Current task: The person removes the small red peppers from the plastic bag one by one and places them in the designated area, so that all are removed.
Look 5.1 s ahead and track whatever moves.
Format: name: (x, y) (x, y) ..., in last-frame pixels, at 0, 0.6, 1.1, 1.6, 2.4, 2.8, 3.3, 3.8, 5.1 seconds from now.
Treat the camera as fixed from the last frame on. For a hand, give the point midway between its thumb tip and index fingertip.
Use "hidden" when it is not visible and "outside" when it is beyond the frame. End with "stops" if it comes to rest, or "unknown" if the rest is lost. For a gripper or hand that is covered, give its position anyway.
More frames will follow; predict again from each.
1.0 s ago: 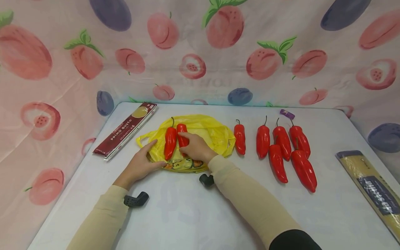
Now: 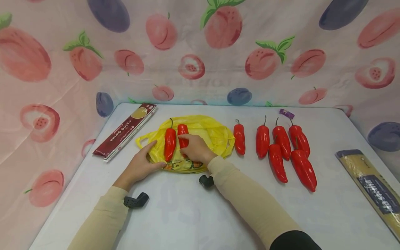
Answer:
red pepper without stem: (184, 136) (184, 139) (186, 135) (200, 130) (242, 140) (254, 148) (254, 156) (253, 161) (255, 163)
right hand: (181, 143) (183, 144) (184, 141) (198, 136) (240, 146) (251, 153) (251, 161) (251, 164) (253, 152)

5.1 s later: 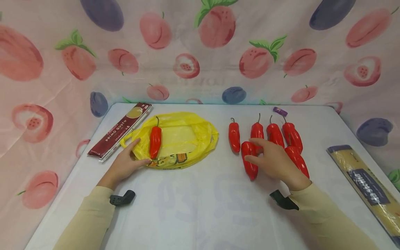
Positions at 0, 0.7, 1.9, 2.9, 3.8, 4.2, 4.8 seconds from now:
red pepper with green stem: (155, 142) (155, 142) (153, 139) (156, 138) (171, 133) (187, 137) (210, 145)
right hand: (248, 149) (186, 142) (153, 147) (153, 146) (168, 142) (185, 145) (207, 151)

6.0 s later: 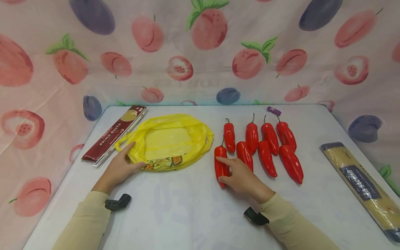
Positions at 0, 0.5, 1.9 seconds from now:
right hand: (219, 169) (219, 169) (234, 161)

